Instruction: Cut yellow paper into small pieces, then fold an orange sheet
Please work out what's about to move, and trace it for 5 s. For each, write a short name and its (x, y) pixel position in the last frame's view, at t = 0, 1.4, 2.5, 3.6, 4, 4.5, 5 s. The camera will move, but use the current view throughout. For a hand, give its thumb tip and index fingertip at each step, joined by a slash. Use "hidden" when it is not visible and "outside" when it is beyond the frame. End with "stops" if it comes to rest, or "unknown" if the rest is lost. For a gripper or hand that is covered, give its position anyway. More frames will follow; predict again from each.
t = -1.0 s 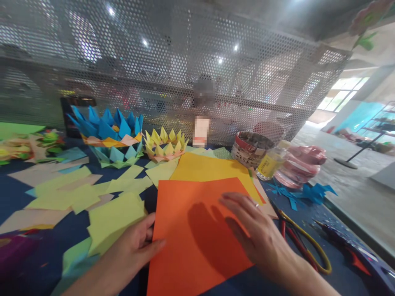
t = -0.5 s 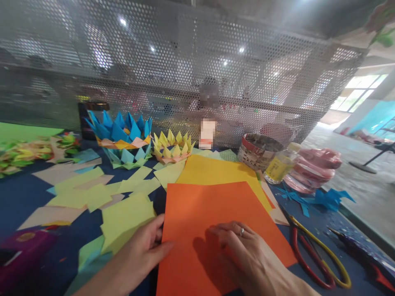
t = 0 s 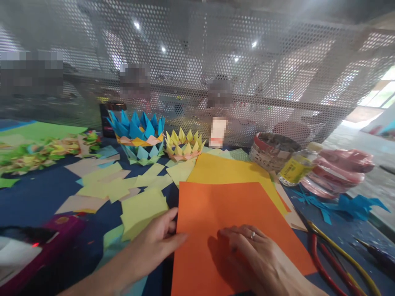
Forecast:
light blue paper square: (117, 251) (138, 218) (198, 269) (193, 268) stops
left hand: (197, 233)/(198, 210) (131, 226)/(130, 220) (172, 248)/(189, 252) (156, 274)/(186, 291) (156, 276)/(188, 293) (158, 274)/(188, 289) (163, 272)/(192, 287)
right hand: (232, 249)/(225, 248) (236, 252)/(224, 243) (207, 241)/(205, 237) (201, 243)/(196, 236) (201, 243)/(195, 236) (202, 244)/(197, 236) (210, 246)/(204, 232)

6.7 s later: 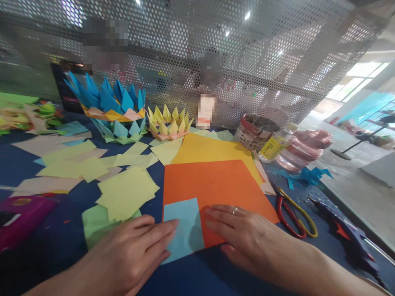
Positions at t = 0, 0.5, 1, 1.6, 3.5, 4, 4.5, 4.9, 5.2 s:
orange paper sheet: (215, 200) (215, 200) (215, 199) (220, 201) (217, 217) (217, 210) (217, 211) (215, 212) (214, 214)
light blue paper square: (183, 229) (183, 229) (183, 229) (182, 229) hidden (157, 196) (162, 195) stops
right hand: (223, 242)/(201, 224) (216, 245)/(203, 231) (218, 233)/(204, 225) (212, 241)/(195, 223) (278, 220)/(274, 225) (269, 212)/(270, 212) (266, 212)/(279, 225) (265, 211)/(277, 223) (265, 209)/(273, 221)

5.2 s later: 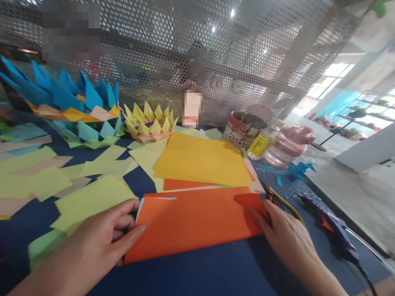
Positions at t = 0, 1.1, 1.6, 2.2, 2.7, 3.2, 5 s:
orange paper sheet: (204, 220) (200, 219) (203, 220) (200, 218) (200, 213) (202, 213) (201, 222)
light blue paper square: (141, 207) (138, 217) (154, 212) (137, 209) (125, 207) (110, 203) (110, 203)
left hand: (146, 221)/(149, 206) (143, 223)/(147, 196) (117, 259)/(151, 236) (138, 217)/(142, 189) unknown
right hand: (256, 210)/(265, 221) (252, 208)/(261, 217) (252, 208)/(260, 217) (253, 210)/(261, 218) (252, 209)/(261, 219) (253, 209)/(261, 217) (260, 209)/(254, 199)

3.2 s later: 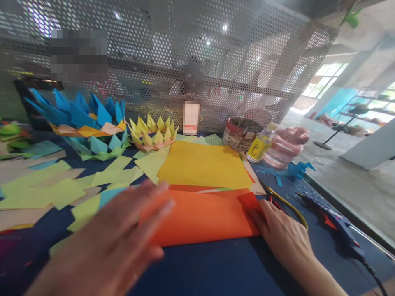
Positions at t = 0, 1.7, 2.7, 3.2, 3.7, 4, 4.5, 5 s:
orange paper sheet: (204, 216) (203, 225) (205, 221) (201, 222) (207, 220) stops
light blue paper square: (110, 197) (110, 197) (110, 197) (110, 197) (110, 197) (122, 199) (121, 203) (124, 213)
right hand: (253, 209)/(261, 217) (259, 209)/(253, 200) (215, 264)/(202, 213) (215, 239)/(202, 216) (211, 250)/(198, 220) (211, 252)/(198, 222) (216, 240)/(198, 221) (215, 242)/(198, 220)

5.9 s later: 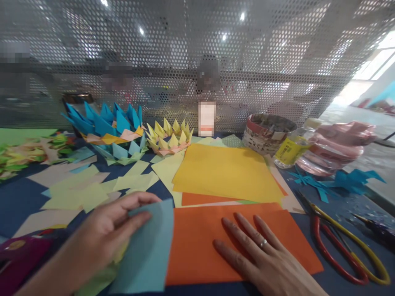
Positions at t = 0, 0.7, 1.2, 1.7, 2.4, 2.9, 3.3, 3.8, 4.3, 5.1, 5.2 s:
light blue paper square: (147, 247) (176, 254) hidden hidden (175, 251) (176, 250) (176, 251) (176, 252) (177, 250) (176, 247) (176, 247)
left hand: (150, 206)/(154, 203) outside/(198, 257) unknown
right hand: (238, 278)/(217, 242) (238, 285)/(217, 244) (233, 285)/(215, 243) outside/(218, 244) outside/(220, 235) (224, 227)/(219, 215) (205, 223)/(214, 217) (209, 216)/(215, 220) (210, 214)/(215, 219) stops

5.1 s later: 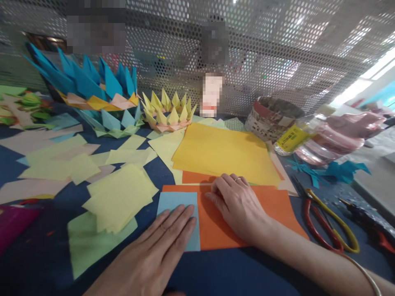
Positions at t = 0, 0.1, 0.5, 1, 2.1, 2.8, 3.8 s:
left hand: (190, 289)/(199, 227) (185, 279)/(198, 229) (169, 258)/(201, 231) (166, 259)/(201, 232) (179, 256)/(201, 235) (180, 258)/(201, 232) (168, 250)/(200, 232)

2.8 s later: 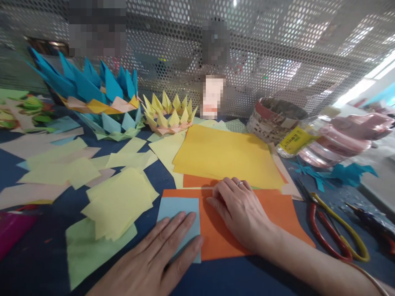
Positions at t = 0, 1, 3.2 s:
orange paper sheet: (230, 223) (228, 224) (223, 226)
left hand: (181, 266)/(203, 239) (168, 258)/(201, 239) unknown
right hand: (211, 196)/(218, 200) (211, 197)/(218, 201) (229, 229)/(228, 192)

